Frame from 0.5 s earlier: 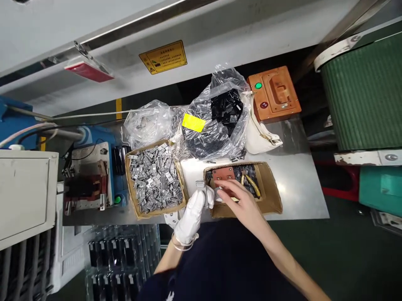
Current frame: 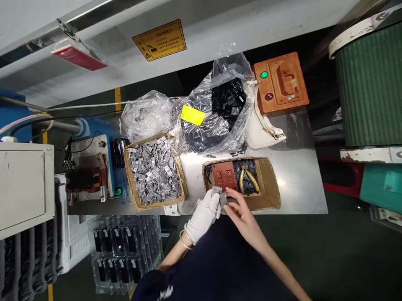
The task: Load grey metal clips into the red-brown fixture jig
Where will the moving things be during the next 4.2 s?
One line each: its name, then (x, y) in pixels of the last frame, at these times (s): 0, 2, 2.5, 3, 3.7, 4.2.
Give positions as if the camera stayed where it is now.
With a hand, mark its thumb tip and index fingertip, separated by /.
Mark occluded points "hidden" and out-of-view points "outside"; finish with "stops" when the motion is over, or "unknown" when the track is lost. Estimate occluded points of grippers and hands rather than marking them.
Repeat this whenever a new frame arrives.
grey metal clip: (223, 201) (229, 178) (229, 176) (229, 177) (244, 198) (235, 198)
left hand: (218, 192)/(222, 192) (216, 174)/(217, 174) (217, 174)/(217, 173) (224, 172)/(221, 171) (215, 190)/(215, 181) (218, 191)/(222, 182)
right hand: (227, 202)/(225, 190) (229, 173)/(224, 174) (227, 176)/(228, 175) (223, 173)/(227, 173) (250, 191)/(240, 185) (229, 195)/(227, 193)

